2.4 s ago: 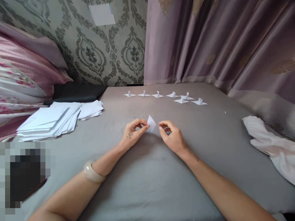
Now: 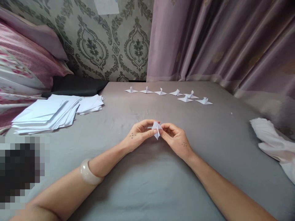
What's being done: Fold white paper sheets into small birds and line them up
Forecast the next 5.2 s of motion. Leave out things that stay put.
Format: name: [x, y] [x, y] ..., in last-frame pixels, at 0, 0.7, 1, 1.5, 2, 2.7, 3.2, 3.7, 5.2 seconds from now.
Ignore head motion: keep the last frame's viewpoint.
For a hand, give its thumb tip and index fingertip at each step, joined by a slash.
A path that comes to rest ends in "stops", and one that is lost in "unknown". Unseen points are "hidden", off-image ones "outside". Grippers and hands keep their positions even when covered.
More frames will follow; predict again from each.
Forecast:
left hand: [158, 131]/[159, 124] [158, 129]/[156, 126] [157, 129]/[152, 127] [155, 132]/[159, 131] [157, 130]/[157, 129] [157, 130]/[157, 125] [159, 131]/[157, 131] [157, 133]/[157, 133] [161, 134]/[161, 133]

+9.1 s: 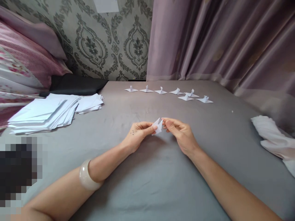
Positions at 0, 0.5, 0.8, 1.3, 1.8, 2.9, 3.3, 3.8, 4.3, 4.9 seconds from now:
white folded paper bird: [158, 126] [159, 130] [155, 128] [152, 126] [152, 130] [149, 128] stops
left hand: [158, 127]/[159, 128] [161, 130]/[160, 132] [157, 126]/[157, 128] [155, 126]/[151, 126] [152, 129]/[148, 124] [145, 126]/[146, 129] stops
right hand: [166, 121]/[162, 119] [163, 123]/[163, 127] [158, 127]/[158, 128] [156, 124]/[156, 126] [154, 127]/[154, 127] [154, 129]/[150, 129] [153, 125]/[153, 129] [153, 124]/[153, 127] [152, 125]/[153, 129] [152, 126]/[155, 130]

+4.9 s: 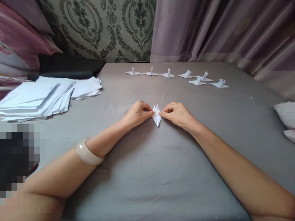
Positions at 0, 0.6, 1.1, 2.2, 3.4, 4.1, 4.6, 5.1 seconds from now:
white folded paper bird: [157, 115] [157, 116] [157, 117] [157, 116] [157, 116] [162, 115] [158, 106] [158, 113]
left hand: [153, 112]/[152, 115] [154, 113]/[151, 116] [154, 112]/[155, 113] [147, 119]/[158, 116] [153, 114]/[151, 115] [163, 113]/[158, 103] [162, 111]/[161, 111] [154, 112]/[156, 114]
right hand: [160, 113]/[163, 118] [159, 113]/[162, 118] [161, 113]/[163, 116] [170, 119]/[159, 118] [169, 119]/[159, 118] [163, 113]/[163, 112] [163, 112]/[165, 109] [167, 114]/[161, 115]

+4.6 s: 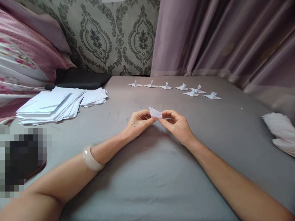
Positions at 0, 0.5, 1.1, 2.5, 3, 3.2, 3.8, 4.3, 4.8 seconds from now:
white folded paper bird: [155, 114] [156, 120] stops
left hand: [159, 118]/[158, 118] [152, 118]/[154, 121] [151, 126]/[151, 129] [152, 123]/[150, 125] [152, 123]/[148, 126] [151, 123]/[153, 123] [151, 131]/[157, 126] [150, 131]/[155, 131] [146, 122]/[150, 122]
right hand: [159, 119]/[161, 116] [163, 121]/[158, 121] [160, 126]/[158, 128] [157, 123]/[159, 127] [158, 123]/[160, 127] [158, 123]/[159, 124] [162, 128]/[154, 123] [163, 130]/[153, 126] [162, 124]/[161, 120]

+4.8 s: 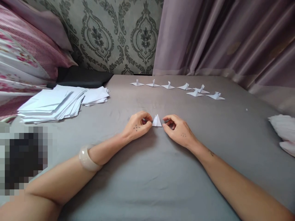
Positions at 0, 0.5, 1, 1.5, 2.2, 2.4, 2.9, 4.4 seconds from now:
left hand: [148, 123]/[152, 122] [149, 123]/[154, 124] [151, 122]/[155, 124] [153, 122]/[154, 117] [157, 124]/[159, 124] [157, 122]/[155, 124] [159, 122]/[156, 124] [164, 122]/[160, 125]
right hand: [165, 125]/[163, 121] [161, 128]/[161, 127] [160, 128]/[160, 128] [166, 130]/[159, 129] [163, 126]/[161, 125] [163, 123]/[160, 125] [164, 122]/[163, 124] [169, 124]/[165, 122]

